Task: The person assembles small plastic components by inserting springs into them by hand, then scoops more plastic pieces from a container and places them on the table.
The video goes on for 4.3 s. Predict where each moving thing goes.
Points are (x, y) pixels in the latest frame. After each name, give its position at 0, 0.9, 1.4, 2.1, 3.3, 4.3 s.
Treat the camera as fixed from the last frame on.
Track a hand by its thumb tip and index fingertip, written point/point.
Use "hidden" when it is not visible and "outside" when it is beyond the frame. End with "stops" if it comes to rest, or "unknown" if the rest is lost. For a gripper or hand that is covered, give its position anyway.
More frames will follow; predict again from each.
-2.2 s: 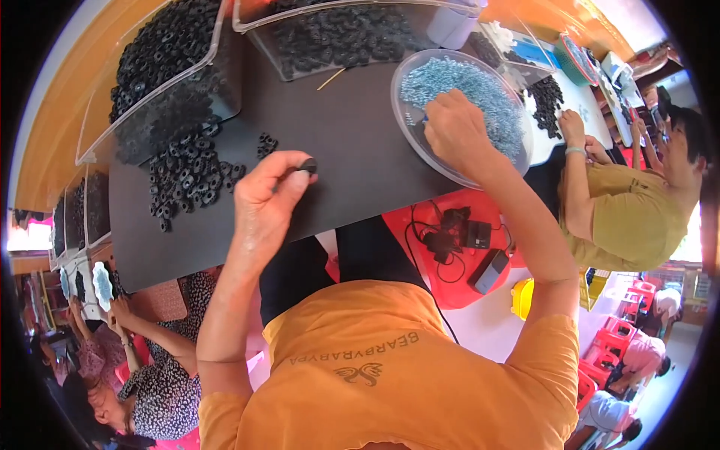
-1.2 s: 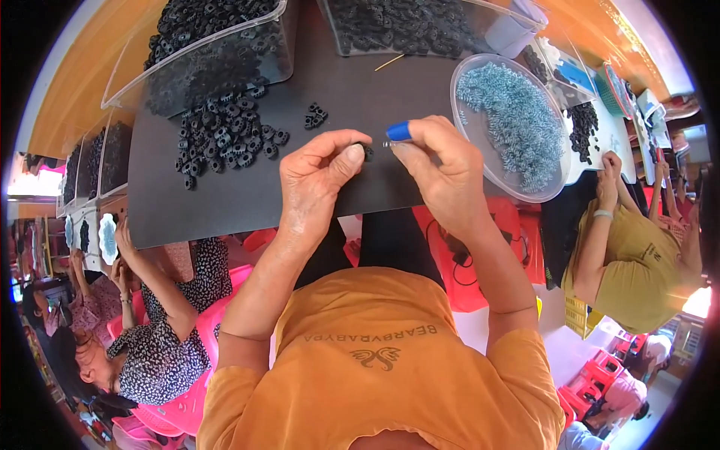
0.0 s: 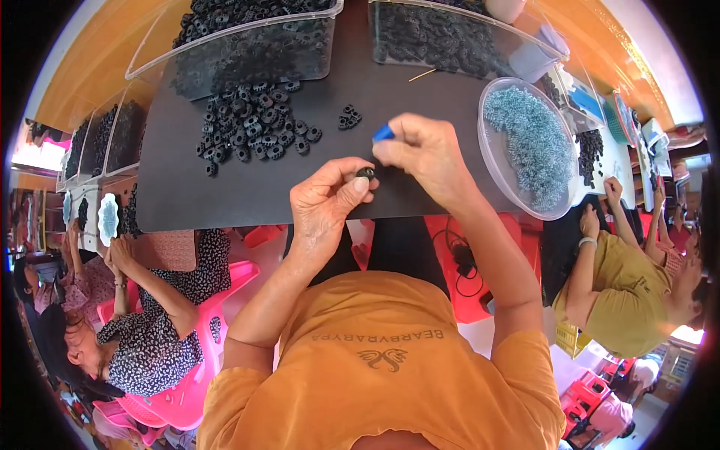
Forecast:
black plastic cord-lock housing: (366, 173) (360, 177) (363, 175) (379, 180) (376, 178) hidden
small black plastic plunger: hidden hidden (388, 155) (390, 178) (383, 177) hidden
left hand: (368, 180)/(369, 166) (361, 182)/(362, 169) (366, 180)/(367, 166) (379, 183)/(383, 171) (375, 178)/(377, 176) (361, 169)/(359, 168)
right hand: (382, 151)/(388, 150) (376, 127)/(378, 122) (396, 158)/(396, 151) (397, 177)/(396, 176) (393, 179)/(394, 171) (417, 171)/(416, 164)

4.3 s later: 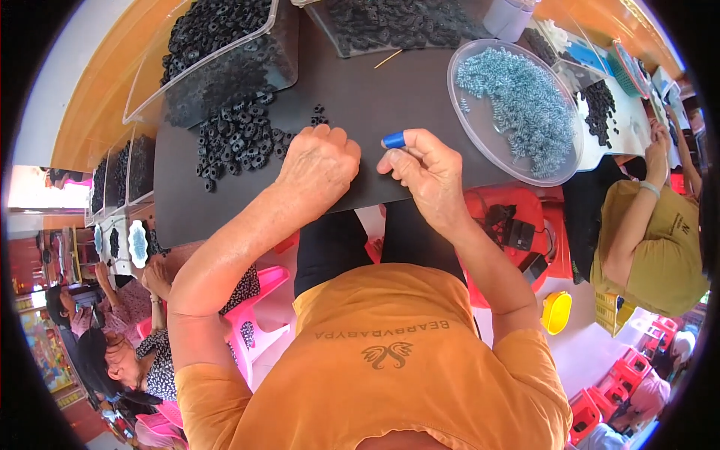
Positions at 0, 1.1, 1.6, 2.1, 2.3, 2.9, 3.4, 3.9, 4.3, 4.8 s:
black plastic cord-lock housing: hidden hidden (345, 146) (354, 157) (359, 166) (363, 179) (366, 175) (367, 170) hidden hidden
left hand: (342, 163)/(339, 162) (347, 161)/(346, 156) (344, 154)/(350, 142) (349, 156)/(354, 156) (356, 162)/(361, 162) (358, 176)/(367, 183) (356, 175)/(369, 174) (360, 164)/(372, 171) outside/(352, 2) (270, 141)/(271, 127)
right hand: (392, 155)/(390, 149) (390, 154)/(387, 150) (387, 155)/(385, 150) (356, 181)/(372, 151) (356, 184)/(371, 158) (371, 185)/(382, 181) (376, 181)/(380, 170) (370, 176)/(377, 157) (387, 165)/(399, 145) (396, 160)/(398, 149)

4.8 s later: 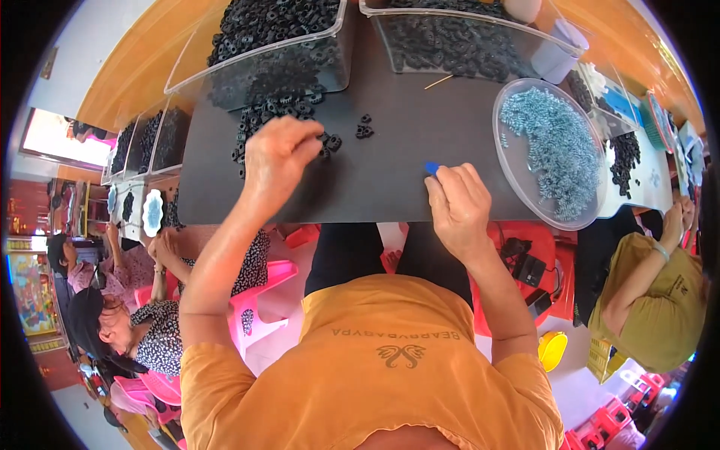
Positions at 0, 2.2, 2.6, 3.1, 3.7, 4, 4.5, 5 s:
black plastic cord-lock housing: hidden (388, 191) (389, 189) (388, 188) (476, 144) (522, 144) (505, 142) (487, 140)
small metal spring: hidden hidden hidden hidden hidden (532, 152) (528, 145) (510, 141)
left hand: (313, 141)/(316, 127) (392, 197)/(386, 185) (395, 196)/(387, 186) (396, 195)/(386, 186) (484, 156)/(488, 143) (519, 153)/(530, 140) (520, 149)/(512, 143) (502, 134)/(497, 139)
right hand: (431, 181)/(437, 172) (522, 147)/(525, 143) (509, 144)/(512, 141) (505, 145)/(513, 141) (532, 160)/(537, 156) (540, 160)/(540, 156) (533, 157)/(535, 151) (513, 148)/(518, 143)

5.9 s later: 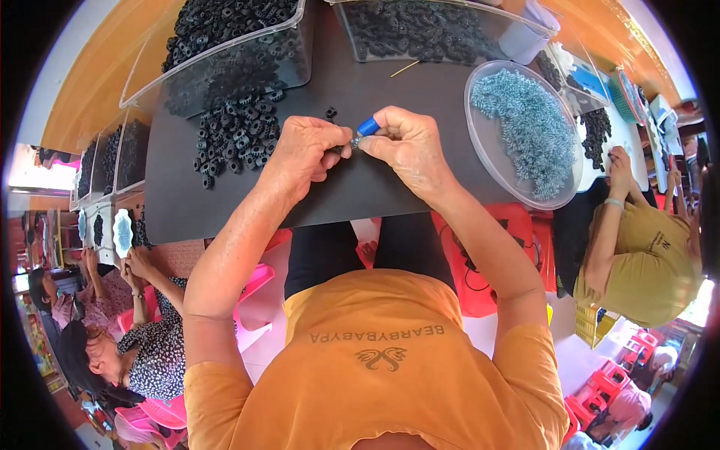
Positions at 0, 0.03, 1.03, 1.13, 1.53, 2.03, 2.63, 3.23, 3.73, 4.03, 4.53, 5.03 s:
black plastic cord-lock housing: (336, 150) (335, 150) (332, 162) (332, 159) (332, 160) (331, 162) (330, 164) (337, 169) (324, 168) (321, 169) (324, 167) (330, 174)
small metal spring: (357, 142) (356, 142) (356, 142) (358, 140) (376, 128) (373, 133) (356, 154) hidden hidden hidden hidden hidden
small black plastic plunger: hidden hidden hidden hidden hidden hidden (330, 112) (330, 112) (330, 112) (336, 116) (346, 122) (331, 169)
left hand: (349, 132)/(345, 149) (348, 133)/(344, 150) (345, 133)/(341, 154) (345, 132)/(341, 153) (347, 146)/(337, 140) (343, 147)/(331, 144) (331, 166)/(336, 153) (339, 173)/(338, 160) (325, 172)/(325, 161) (320, 173)/(321, 161) (324, 172)/(325, 159) (331, 177)/(332, 165)
right hand: (364, 144)/(367, 140) (363, 144)/(366, 140) (366, 145)/(369, 141) (369, 146)/(373, 140) (385, 136)/(389, 127) (383, 137)/(388, 130) (369, 157)/(371, 147) (352, 177)/(351, 163) (358, 126)/(356, 117) (347, 109)/(339, 106) (354, 122)/(358, 114) (342, 170)/(336, 160)

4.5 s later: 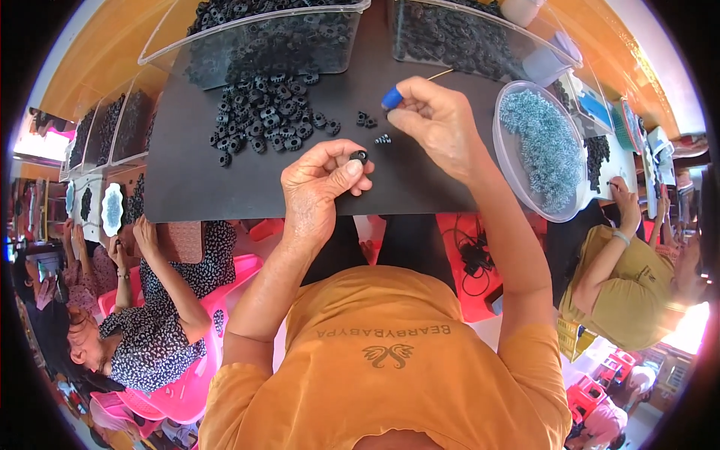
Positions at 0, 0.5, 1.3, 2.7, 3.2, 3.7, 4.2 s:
black plastic cord-lock housing: (359, 157) (365, 166) (374, 180) (366, 175) (365, 177) (343, 160) hidden
small black plastic plunger: (389, 116) (375, 160) (383, 176) hidden hidden hidden hidden
left hand: (359, 162)/(360, 149) (367, 169)/(366, 157) (378, 184)/(377, 172) (368, 174)/(367, 171) (365, 180)/(368, 170) (343, 165)/(347, 156) (349, 182)/(362, 168)
right hand: (394, 117)/(398, 110) (383, 162)/(378, 152) (395, 177)/(396, 170) (382, 179)/(391, 174) (379, 180)/(387, 178) (394, 171)/(396, 160) (399, 175)/(403, 168)

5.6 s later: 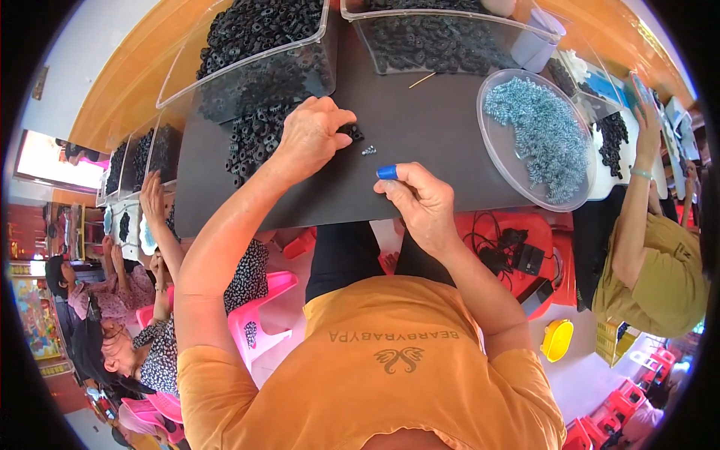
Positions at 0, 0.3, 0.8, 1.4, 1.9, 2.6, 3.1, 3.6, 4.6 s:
small metal spring: (367, 152) (367, 152) (367, 152) (363, 159) (360, 165) hidden hidden hidden hidden
black plastic cord-lock housing: hidden hidden hidden hidden (330, 167) (339, 183) (327, 180) (321, 176) (341, 180)
left hand: (340, 140)/(347, 118) (332, 141)/(339, 116) (323, 153)/(328, 136) (332, 180)/(340, 164) (331, 173)/(333, 161) (343, 187)/(343, 175) (325, 182)/(329, 174) (316, 179)/(322, 171) (340, 182)/(343, 169)
right hand: (384, 186)/(385, 180) (384, 187)/(384, 181) (386, 185)/(385, 178) (377, 159)/(375, 151) (373, 164)/(372, 156) (359, 187)/(352, 177) (372, 144)/(376, 139) (360, 121)/(365, 114) (350, 169)/(346, 165)

